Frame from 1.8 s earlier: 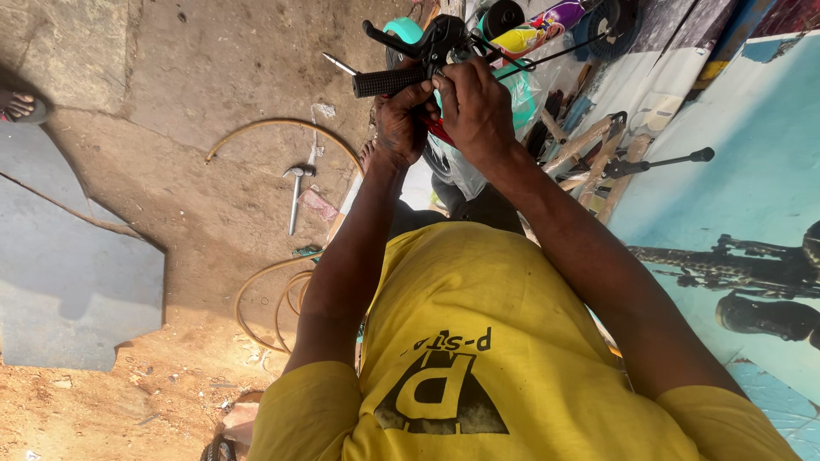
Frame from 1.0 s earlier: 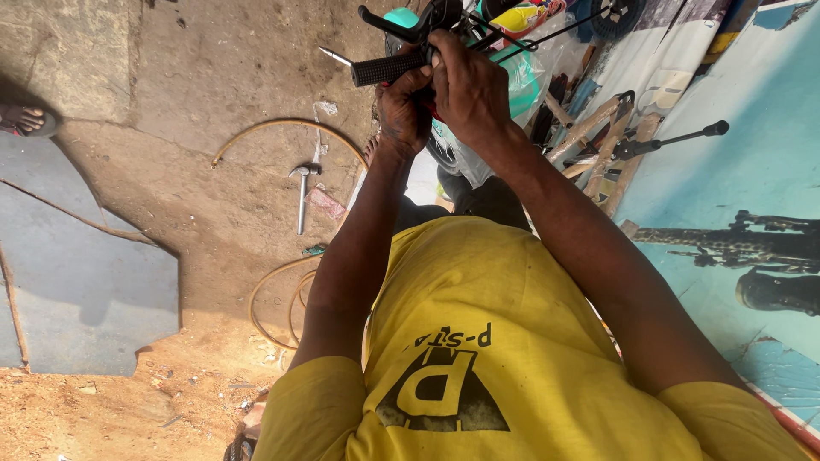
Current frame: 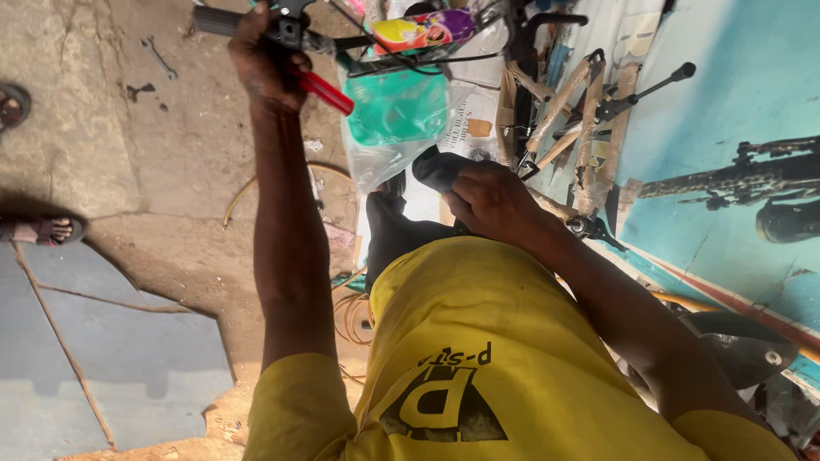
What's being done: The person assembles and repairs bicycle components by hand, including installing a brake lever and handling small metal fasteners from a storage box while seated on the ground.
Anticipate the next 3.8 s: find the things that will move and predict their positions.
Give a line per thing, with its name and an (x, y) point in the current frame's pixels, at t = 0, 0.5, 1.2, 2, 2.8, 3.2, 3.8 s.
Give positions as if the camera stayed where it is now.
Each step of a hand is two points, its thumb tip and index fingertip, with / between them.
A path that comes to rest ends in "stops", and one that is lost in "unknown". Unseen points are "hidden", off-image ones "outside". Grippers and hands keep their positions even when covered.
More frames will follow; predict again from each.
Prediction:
red-handled screwdriver: (297, 76) (206, 55) (286, 136) (304, 152) outside outside outside
small metal fastener: hidden (553, 197) (627, 70) outside outside outside outside
left hand: (259, 6)/(283, 13) outside/(201, 9) (298, 94)/(298, 123) (317, 123)/(320, 139) outside outside outside
right hand: (452, 199)/(447, 188) (553, 212)/(561, 215) (629, 78)/(628, 66) (571, 5)/outside outside outside outside

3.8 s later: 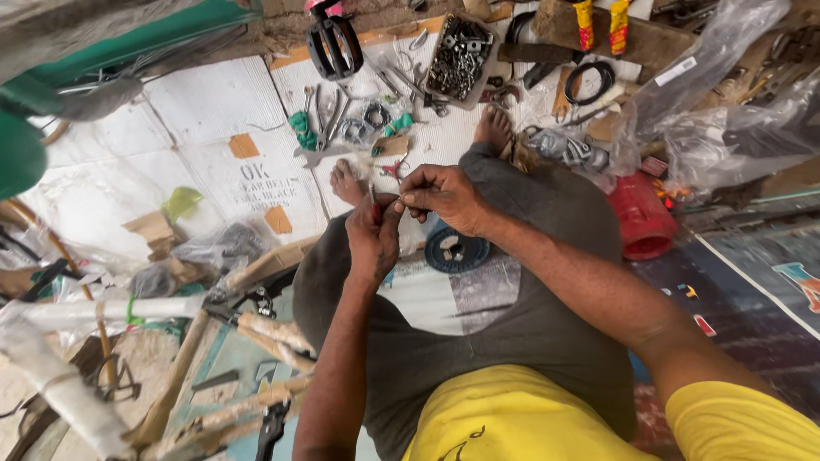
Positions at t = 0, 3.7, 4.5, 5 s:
red-handled screwdriver: (374, 210) (417, 260) (404, 155) (428, 146)
left hand: (398, 201)/(396, 205) (451, 263)/(441, 263) (417, 135)/(417, 140) (425, 140)/(417, 142)
right hand: (410, 196)/(406, 196) (504, 206)/(495, 197) (569, 141)/(554, 128) (489, 111)/(494, 100)

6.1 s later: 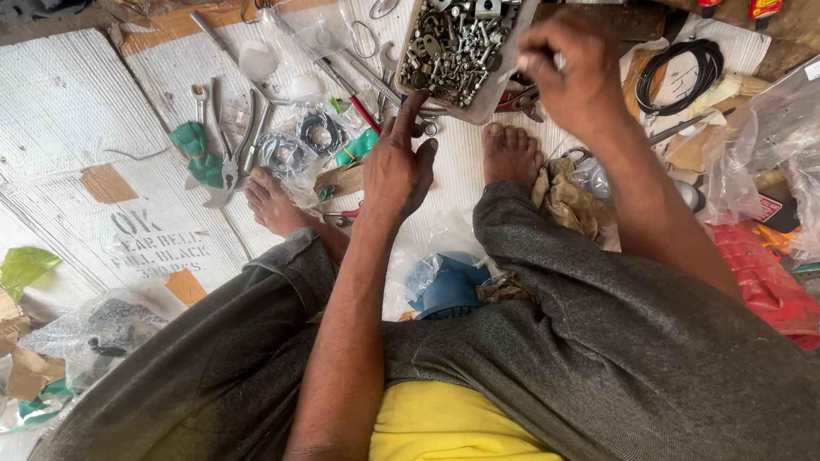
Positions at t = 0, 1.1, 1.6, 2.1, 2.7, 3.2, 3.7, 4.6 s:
plastic box of nuts and bolts: (461, 49) (489, 40) (492, 33) (502, 55) (512, 36) (566, 100) stops
left hand: (431, 145)/(420, 87) (413, 138)/(427, 99) (412, 144)/(428, 95) (407, 146)/(425, 97) (407, 142)/(424, 92) (406, 136)/(421, 89) (405, 95)/(426, 12) (403, 86)/outside
right hand: (525, 54)/(529, 60) (504, 57)/(484, 62) (466, 54)/(472, 60) (481, 29)/(494, 21) (445, 65)/(453, 77) (435, 61)/(444, 78) outside outside

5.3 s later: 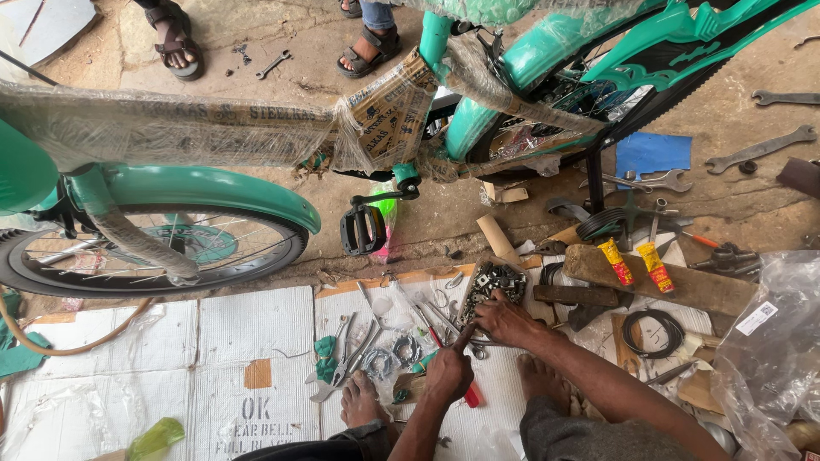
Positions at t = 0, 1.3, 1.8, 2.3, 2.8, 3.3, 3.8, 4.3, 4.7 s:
left hand: (466, 360)/(471, 323) (466, 370)/(470, 332) (465, 375)/(469, 336) (466, 378)/(469, 340) (474, 383)/(475, 380) (496, 392)/(503, 408) (500, 388)/(504, 404) (497, 388)/(498, 408) (493, 387)/(494, 405)
right hand: (482, 319)/(482, 326) (482, 330)/(482, 334) (482, 336)/(473, 342) (483, 338)/(481, 342) (495, 351)/(498, 343) (509, 396)/(508, 392) (508, 399)/(507, 394) (513, 353)/(506, 342) (544, 383)/(540, 390)

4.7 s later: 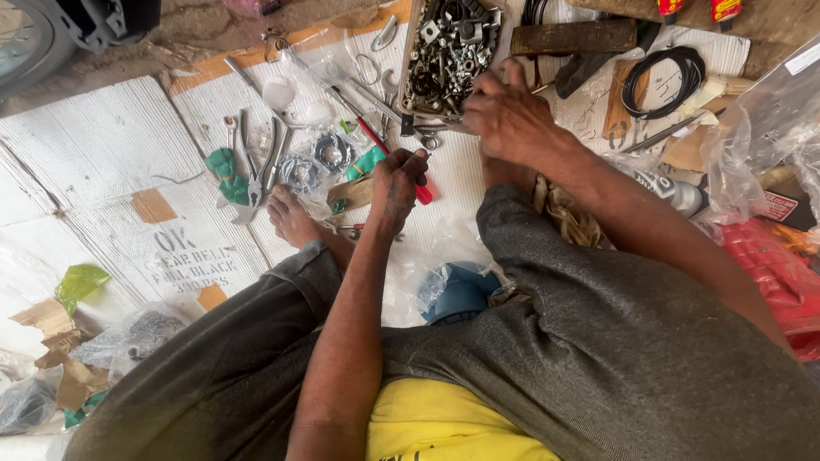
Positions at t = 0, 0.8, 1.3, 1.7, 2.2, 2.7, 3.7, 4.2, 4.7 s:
plastic box of nuts and bolts: (452, 56) (448, 55) (455, 48) (458, 61) (472, 60) stops
small metal fastener: (425, 155) (419, 155) (418, 159) (423, 153) (436, 153) (450, 153) (472, 142) (466, 141) (464, 148)
small silver bolt: hidden hidden hidden hidden hidden (456, 82) (480, 134) (472, 141) (474, 148)
left hand: (422, 152)/(425, 172) (417, 156)/(420, 172) (416, 159)/(419, 172) (423, 154)/(420, 161) (438, 154)/(433, 152) (452, 154)/(444, 147) (468, 146)/(470, 134) (470, 143)/(464, 129) (459, 139)/(463, 163)
right hand: (488, 123)/(482, 132) (488, 133)/(478, 124) (476, 94)/(454, 85) (492, 120)/(481, 123) (448, 72)/(439, 76) (454, 87)/(450, 80) (487, 135)/(477, 125) (482, 139)/(475, 148) (470, 151)/(477, 144)

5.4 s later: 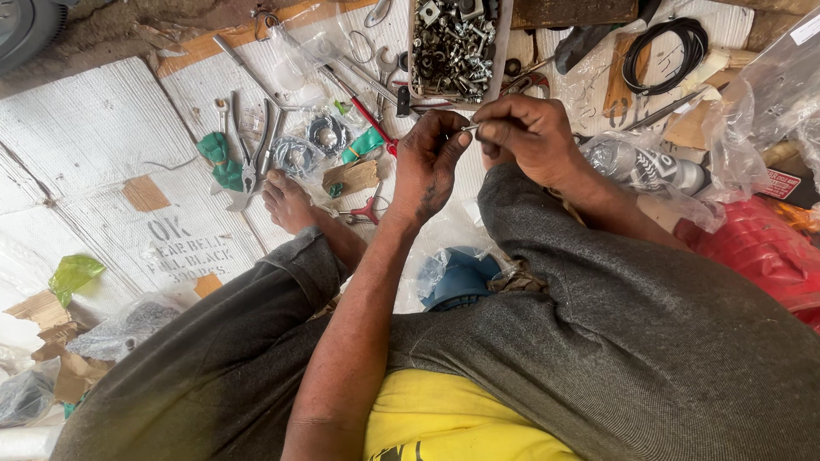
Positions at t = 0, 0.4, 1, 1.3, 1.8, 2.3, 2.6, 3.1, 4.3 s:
plastic box of nuts and bolts: (456, 46) (456, 46) (456, 46) (456, 46) (463, 48) (477, 53) (470, 53) (478, 52) (493, 56)
small metal fastener: (463, 129) (459, 131) (432, 130) (443, 138) hidden hidden hidden hidden hidden
dark rusty rectangular block: (575, 12) (575, 12) (575, 12) (575, 12) (602, 15) (624, 18) (618, 28) stops
left hand: (468, 136)/(462, 128) (462, 136)/(457, 132) (432, 131)/(437, 156) (442, 138)/(435, 144) (445, 163)/(435, 171) (439, 154)/(433, 162) (440, 152)/(432, 161) (437, 151)/(429, 159) (437, 141)/(428, 157)
right hand: (486, 129)/(477, 125) (498, 111)/(481, 124) (522, 104)/(514, 99) (525, 74)/(530, 73) outside (558, 37)/(564, 35) (501, 46)/(485, 47) (502, 46)/(512, 49) (507, 142)/(508, 135)

